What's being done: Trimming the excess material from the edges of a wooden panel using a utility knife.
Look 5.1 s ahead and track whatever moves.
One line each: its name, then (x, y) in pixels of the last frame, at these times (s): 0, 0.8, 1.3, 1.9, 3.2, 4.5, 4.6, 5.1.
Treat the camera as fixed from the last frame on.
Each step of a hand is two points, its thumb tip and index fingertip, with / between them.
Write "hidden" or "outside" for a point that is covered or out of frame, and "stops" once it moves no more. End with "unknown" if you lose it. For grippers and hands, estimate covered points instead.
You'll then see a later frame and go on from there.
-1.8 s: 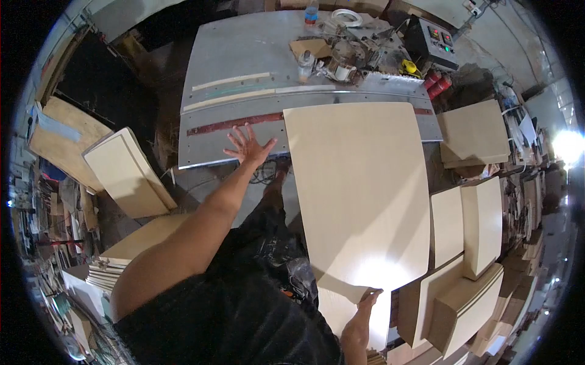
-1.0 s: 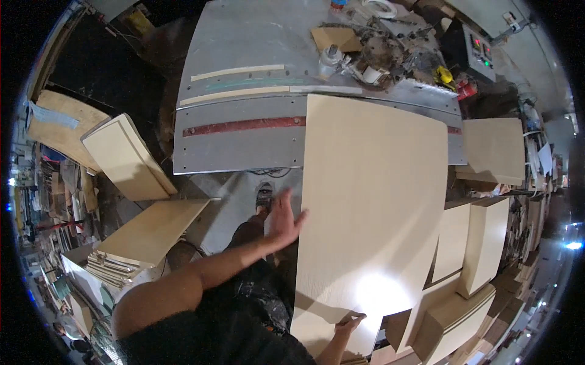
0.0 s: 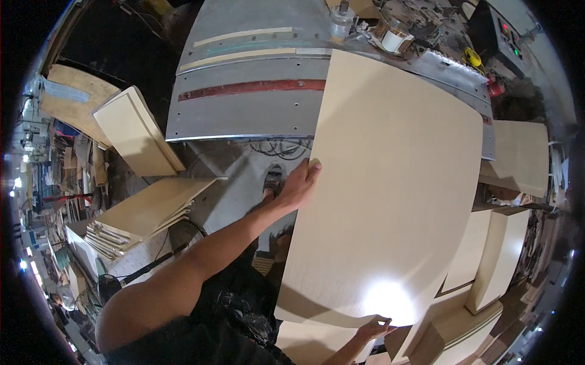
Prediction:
light wood panel with rounded corner and edge banding: (391, 187) (398, 188) (384, 176) (347, 162) (292, 168) (251, 162) (249, 163) (237, 167)
left hand: (318, 164)/(314, 165) (331, 153)/(325, 158) (312, 146)/(305, 156) (308, 46)/(309, 36) (287, 43)/(286, 29) (155, 201)/(161, 200) (155, 202)/(160, 202) (159, 218)/(160, 211)
right hand: (389, 317)/(399, 317) (393, 319)/(397, 319) (389, 316)/(400, 313) (362, 321)/(372, 322) (322, 322)/(335, 326) (249, 305)/(270, 309) (248, 304)/(272, 309) (257, 305)/(283, 317)

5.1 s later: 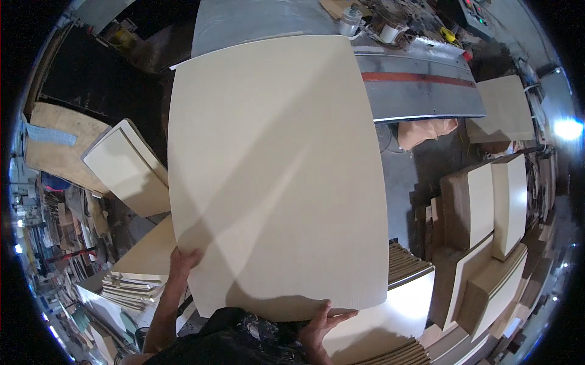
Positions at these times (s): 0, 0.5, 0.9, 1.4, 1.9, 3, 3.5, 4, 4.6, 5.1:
light wood panel with rounded corner and edge banding: (274, 173) (286, 168) (296, 161) (300, 149) (301, 139) (272, 101) (265, 98) (251, 129) (250, 120) (248, 98)
left hand: (196, 248)/(193, 241) (224, 257)/(220, 249) (244, 251)/(240, 245) (267, 240)/(262, 237) (212, 171)/(206, 161) (236, 241)/(225, 232) (229, 222)/(242, 220) (256, 247)/(273, 250) (283, 234)/(295, 247) (296, 214)/(292, 210)

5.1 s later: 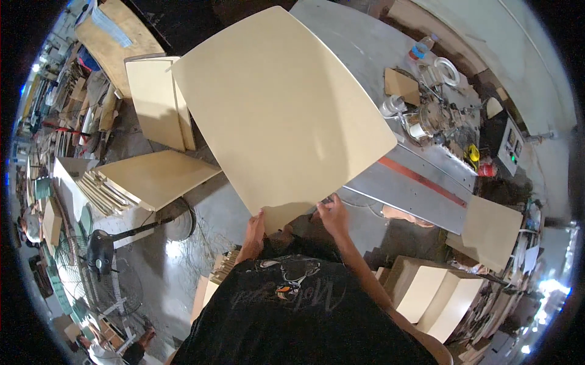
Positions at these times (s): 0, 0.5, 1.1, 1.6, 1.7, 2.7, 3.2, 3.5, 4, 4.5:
light wood panel with rounded corner and edge banding: (282, 117) (272, 107) (275, 104) (246, 127) (245, 126) (238, 140) (215, 152) (196, 128) (200, 54) (214, 36)
left hand: (265, 219)/(264, 213) (257, 214)/(255, 201) (227, 174)/(238, 177) (190, 199)/(201, 209) (188, 201)/(201, 210) (198, 204)/(210, 217) (201, 215)/(209, 224) (182, 198)/(193, 203) (184, 111)/(192, 120) (197, 101)/(204, 108)
right hand: (318, 205)/(333, 194) (303, 193)/(318, 180) (315, 188)/(321, 184) (352, 159)/(360, 152) (349, 159)/(356, 153) (311, 104)/(305, 99) (251, 83)/(257, 93) (226, 58)/(234, 72) outside/(230, 5) outside

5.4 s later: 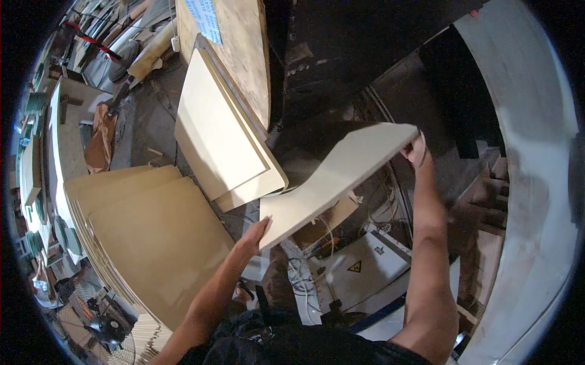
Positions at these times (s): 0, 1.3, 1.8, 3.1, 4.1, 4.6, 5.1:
light wood panel with rounded corner and edge banding: (338, 178) (328, 129) (329, 132) (319, 160) (296, 146) (293, 155) (293, 155)
large beige wood panel: (160, 245) (160, 245) (160, 245) (160, 245) (169, 258) (165, 257) (169, 253)
left hand: (267, 219)/(275, 227) (223, 277)/(227, 279) (216, 301)/(220, 300) (212, 303)/(216, 300) (185, 325)/(180, 328) (193, 323)/(194, 320) (198, 322)/(198, 322)
right hand: (409, 127)/(403, 130) (316, 129)/(343, 124) (309, 139)/(331, 133) (307, 164)/(336, 155) (288, 125)/(309, 123) (211, 283)/(214, 274) (184, 313)/(187, 301)

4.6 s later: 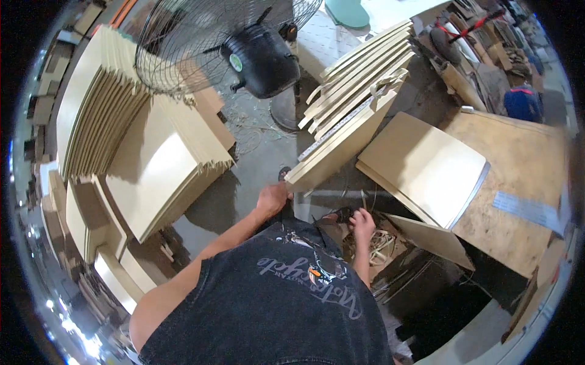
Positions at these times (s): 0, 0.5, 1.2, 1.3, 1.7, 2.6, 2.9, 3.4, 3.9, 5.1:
large beige wood panel: (346, 144) (351, 149) (359, 160) (364, 164) (363, 171) (366, 178) (366, 179) (366, 172) (367, 168) (323, 194)
left hand: (286, 191)/(284, 188) (295, 200)/(288, 196) (302, 195)/(299, 187) (295, 175)/(291, 168) (289, 182)/(281, 176) (291, 184)/(281, 178) (290, 183)/(281, 178) (291, 182)/(285, 174) (298, 185)/(298, 179) (286, 177)/(288, 170)
right hand: (357, 212)/(359, 209) (307, 183)/(317, 181) (318, 193)/(332, 191) (322, 200)/(335, 198) (328, 213)/(331, 216) (340, 212)/(348, 218) (341, 213)/(345, 217) (343, 207)/(342, 214) (342, 196)/(336, 209) (199, 246)/(195, 241)

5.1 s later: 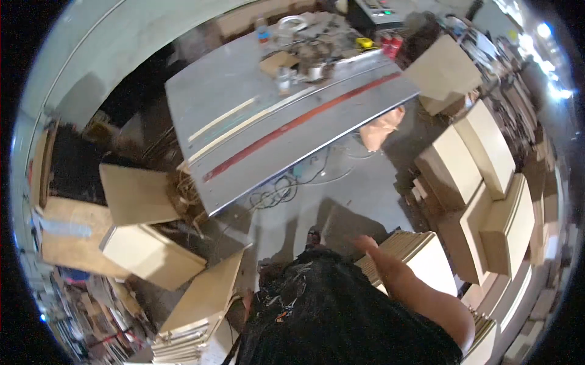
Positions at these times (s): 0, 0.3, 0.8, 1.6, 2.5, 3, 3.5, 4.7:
light wood panel with rounded corner: (519, 226) (519, 226) (519, 226) (519, 226) (519, 226) (515, 229) (513, 226) (474, 192)
left hand: (248, 290)/(249, 291) (284, 215)/(281, 217) (388, 31)/(387, 26) (376, 16)/(376, 16) (414, 126)/(411, 127) (417, 155)/(412, 156) (479, 193)/(475, 191) (456, 150)/(459, 160)
right hand: (348, 242)/(355, 244) (366, 250)/(367, 253) (396, 240)/(392, 244) (419, 203)/(414, 210) (431, 202)/(428, 208) (496, 231)/(501, 239) (490, 220)/(495, 230) (479, 268)/(478, 269)

